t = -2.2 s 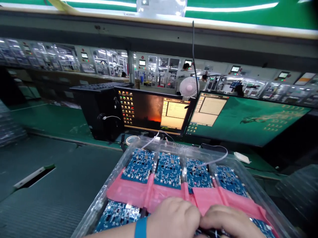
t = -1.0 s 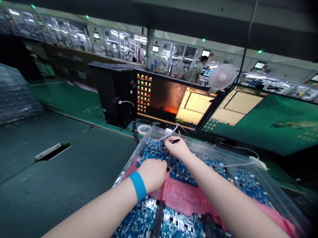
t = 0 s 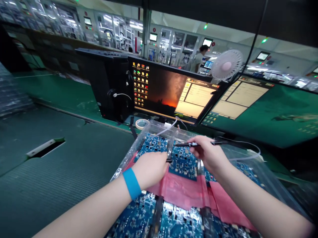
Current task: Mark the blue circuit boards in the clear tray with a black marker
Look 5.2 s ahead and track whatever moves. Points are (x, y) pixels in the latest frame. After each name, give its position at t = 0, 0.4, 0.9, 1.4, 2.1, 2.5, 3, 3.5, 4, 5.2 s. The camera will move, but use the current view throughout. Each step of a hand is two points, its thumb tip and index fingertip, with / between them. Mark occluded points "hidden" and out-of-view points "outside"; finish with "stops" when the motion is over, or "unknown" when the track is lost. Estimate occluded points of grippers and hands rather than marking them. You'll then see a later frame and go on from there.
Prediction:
black marker: (200, 143) (213, 161) (208, 173) (226, 199) (210, 200) (211, 199) (210, 200) (210, 199) (207, 198) (171, 186)
black marker cap: (169, 161) (175, 157) (184, 169) (186, 183) (190, 173) (191, 172) (190, 172) (191, 171) (189, 168) (163, 161)
white programming cable: (167, 130) (167, 130) (167, 130) (167, 130) (167, 130) (167, 130) (167, 130) (167, 130) (165, 124) (168, 142)
left hand: (169, 162)/(164, 164) (176, 161)/(175, 157) (183, 172)/(184, 170) (192, 191)/(202, 189) (172, 159)/(172, 159) (170, 157)/(168, 158) (164, 151)/(160, 155) (163, 151)/(159, 156) (152, 140)/(148, 137) unknown
right hand: (193, 139)/(187, 143) (212, 153)/(203, 157) (203, 160)/(190, 159) (210, 193)/(194, 180) (198, 194)/(189, 186) (199, 193)/(188, 181) (199, 194)/(187, 181) (200, 194)/(189, 182) (194, 189)/(185, 178) (163, 182)/(159, 168)

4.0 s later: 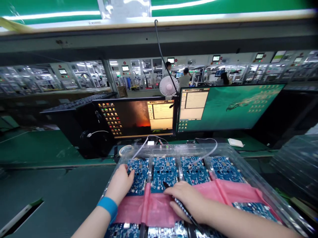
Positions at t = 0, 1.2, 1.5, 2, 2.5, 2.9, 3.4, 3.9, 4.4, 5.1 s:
black marker: (185, 210) (153, 211) (154, 212) (154, 211) (154, 210) (160, 196) (161, 190) (163, 190) stops
black marker cap: (166, 185) (141, 187) (142, 188) (142, 189) (142, 188) hidden hidden hidden hidden hidden
white programming cable: (141, 148) (141, 167) (141, 174) (143, 177) (142, 174) (137, 167) (137, 163) (137, 172) (141, 173) (145, 171)
right hand: (173, 206)/(163, 197) (144, 210)/(138, 197) (144, 210)/(138, 199) (145, 212)/(139, 200) (145, 211)/(139, 198) (151, 197)/(143, 186) (153, 191)/(144, 182) (156, 190)/(146, 184) stops

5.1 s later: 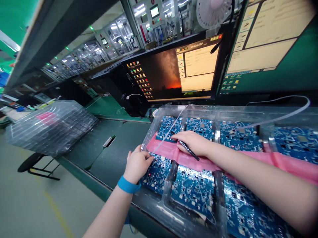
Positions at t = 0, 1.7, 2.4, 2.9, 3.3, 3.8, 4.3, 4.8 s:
black marker: (188, 149) hidden hidden (317, 220) (316, 134) (279, 126) (313, 132) (304, 165)
black marker cap: hidden hidden hidden (239, 191) (232, 172) (232, 174) (232, 168) (224, 157)
left hand: (152, 157)/(152, 161) (236, 203)/(224, 200) (249, 203)/(256, 193) (258, 200)/(234, 194) (238, 177)/(237, 178) (238, 178)/(237, 179) (233, 169)/(236, 172) (230, 161)/(233, 157)

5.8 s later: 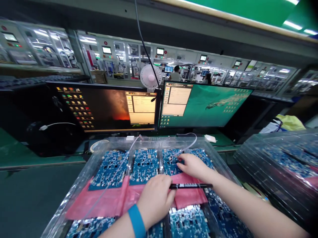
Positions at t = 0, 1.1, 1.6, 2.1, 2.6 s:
black marker: (188, 186) (174, 163) (176, 166) stops
black marker cap: (173, 186) (165, 174) (167, 176) stops
white programming cable: (194, 141) (194, 162) (186, 170) (186, 169) (180, 168)
left hand: (173, 190)/(173, 191) (168, 178)/(167, 179) (170, 180)/(167, 181) stops
right hand: (179, 164)/(178, 160) (187, 196)/(187, 202) (183, 211)/(185, 218) (183, 212)/(186, 220) (183, 221)/(188, 224)

